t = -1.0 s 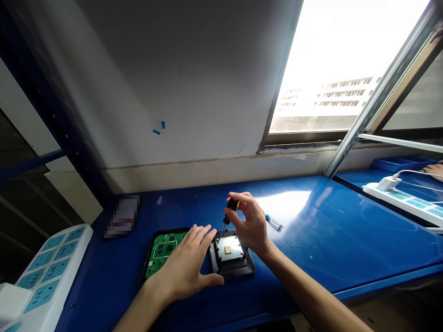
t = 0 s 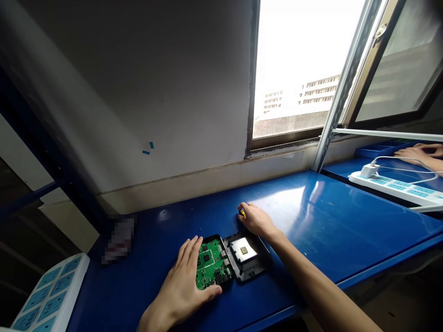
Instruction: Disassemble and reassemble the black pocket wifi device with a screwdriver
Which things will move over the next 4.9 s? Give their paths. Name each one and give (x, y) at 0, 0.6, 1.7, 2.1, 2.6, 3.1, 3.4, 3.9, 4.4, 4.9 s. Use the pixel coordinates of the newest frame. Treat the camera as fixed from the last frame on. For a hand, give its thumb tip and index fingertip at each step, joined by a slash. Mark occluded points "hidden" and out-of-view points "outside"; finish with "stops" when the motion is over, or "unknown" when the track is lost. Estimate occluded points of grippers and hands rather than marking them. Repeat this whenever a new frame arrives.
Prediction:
green circuit board: (211, 264) (212, 261) (211, 259) (208, 256) (207, 254) (206, 247) (205, 248) (204, 240) stops
black device cover with label and metal plate: (247, 255) (251, 255) (234, 249) stops
left hand: (216, 285)/(201, 237) (210, 294)/(203, 238) (209, 296)/(200, 238) (207, 294)/(198, 237) (206, 297)/(193, 232) (201, 279)/(192, 226) (197, 272)/(191, 225) (195, 261)/(190, 225) stops

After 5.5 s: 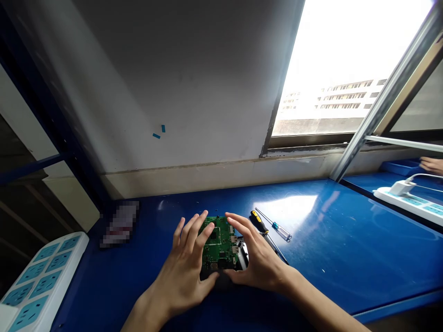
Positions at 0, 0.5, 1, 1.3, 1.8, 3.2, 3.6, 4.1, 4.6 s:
left hand: (208, 264)/(215, 225) (223, 274)/(209, 212) (235, 281)/(202, 208) (223, 261)/(188, 206) (212, 254)/(203, 213) (206, 255)/(205, 214) (207, 254)/(205, 213) (206, 255)/(206, 214) (218, 255)/(227, 221)
right hand: (228, 264)/(227, 219) (229, 299)/(235, 214) (225, 284)/(227, 238) (225, 268)/(227, 233) (233, 258)/(228, 222) (232, 257)/(230, 219) (231, 257)/(230, 220) (231, 257)/(230, 220) (228, 260)/(228, 229)

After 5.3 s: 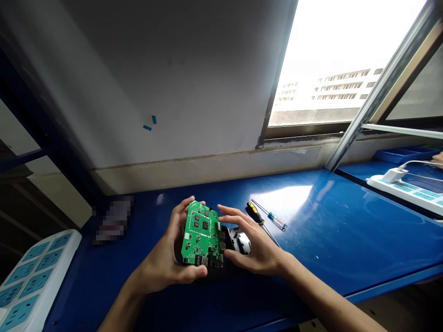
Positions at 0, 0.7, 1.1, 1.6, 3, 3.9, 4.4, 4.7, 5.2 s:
green circuit board: (203, 236) (210, 231) (210, 240) (210, 235) (206, 252) (215, 267) stops
black wifi device case shell: (215, 266) (215, 266) (206, 264) (203, 260) (206, 255) (217, 271) stops
black device cover with label and metal plate: (242, 243) (242, 243) (242, 243) (242, 243) (242, 243) (242, 243) (250, 251) (248, 244) (197, 234)
left hand: (210, 270)/(193, 199) (208, 284)/(190, 207) (198, 296)/(197, 217) (195, 291)/(191, 214) (191, 289)/(198, 225) (193, 292)/(199, 243) (194, 294)/(199, 244) (210, 271)/(199, 227) (206, 263)/(200, 207)
right hand: (227, 254)/(219, 222) (235, 243)/(226, 213) (236, 248)/(225, 219) (236, 243)/(230, 216) (231, 263)/(220, 242) (238, 238)/(233, 219) (273, 276)/(251, 221) (269, 261)/(255, 208) (220, 251)/(218, 200)

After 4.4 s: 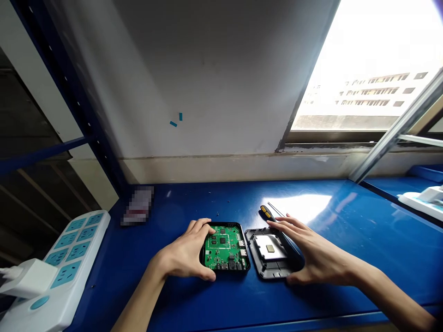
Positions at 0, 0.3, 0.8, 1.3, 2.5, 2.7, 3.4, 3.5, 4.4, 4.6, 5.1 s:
black device cover with label and metal plate: (272, 251) (275, 243) (233, 227) (239, 226) (243, 227) (241, 226) (242, 242) (241, 239) (236, 233) (235, 233) (230, 238)
left hand: (213, 283)/(217, 239) (230, 265)/(218, 223) (223, 257)/(223, 204) (225, 252)/(220, 204) (231, 240)/(252, 217) (234, 244)/(250, 219) (257, 289)/(228, 204) (254, 285)/(226, 203) (224, 261)/(221, 204) (220, 258)/(222, 205) (222, 266)/(219, 209)
right hand: (289, 280)/(268, 223) (287, 265)/(276, 211) (238, 248)/(242, 198) (243, 250)/(250, 204) (238, 249)/(252, 211) (238, 255)/(257, 219) (236, 278)/(240, 237) (239, 284)/(241, 234) (245, 263)/(245, 221) (245, 259)/(244, 217) (244, 269)/(238, 217)

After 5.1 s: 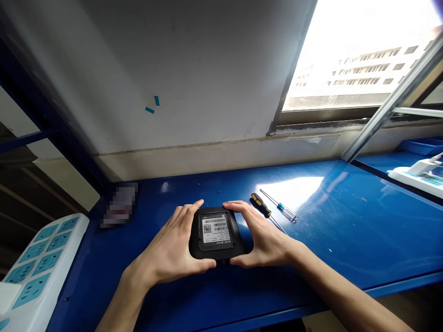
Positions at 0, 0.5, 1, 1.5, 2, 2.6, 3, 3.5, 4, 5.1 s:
black and yellow screwdriver: (267, 213) (267, 213) (267, 213) (267, 213) (259, 198) (251, 176) (221, 187) (218, 188) (240, 185) (246, 187)
left hand: (211, 261)/(206, 202) (212, 269)/(209, 209) (211, 273)/(211, 213) (212, 274)/(213, 218) (216, 278)/(211, 218) (215, 275)/(211, 219) (215, 275)/(211, 217) (216, 274)/(212, 217) (217, 278)/(211, 219) (224, 257)/(216, 215)
right hand: (235, 261)/(227, 208) (232, 272)/(220, 214) (231, 269)/(220, 216) (229, 262)/(221, 212) (256, 194)/(253, 179) (256, 180)/(260, 170) (222, 187)/(226, 185) (220, 190)/(223, 187) (249, 175)/(249, 172) (259, 173)/(255, 161)

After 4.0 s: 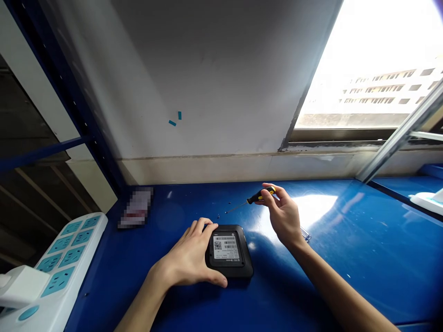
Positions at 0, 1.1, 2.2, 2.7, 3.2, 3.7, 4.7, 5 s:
black and yellow screwdriver: (253, 198) (260, 201) (259, 204) (247, 218) (239, 226) (239, 226) (243, 208) (244, 205)
left hand: (229, 292)/(223, 230) (237, 270)/(229, 226) (234, 269)/(229, 230) (227, 265)/(227, 241) (215, 274)/(215, 249) (212, 272)/(215, 254) (212, 284)/(213, 260) (212, 287)/(213, 261)
right hand: (263, 189)/(262, 186) (273, 188)/(269, 176) (271, 190)/(268, 177) (250, 200)/(252, 196) (241, 202)/(247, 213) (239, 203)/(249, 216) (252, 193)/(253, 198) (252, 194)/(255, 197)

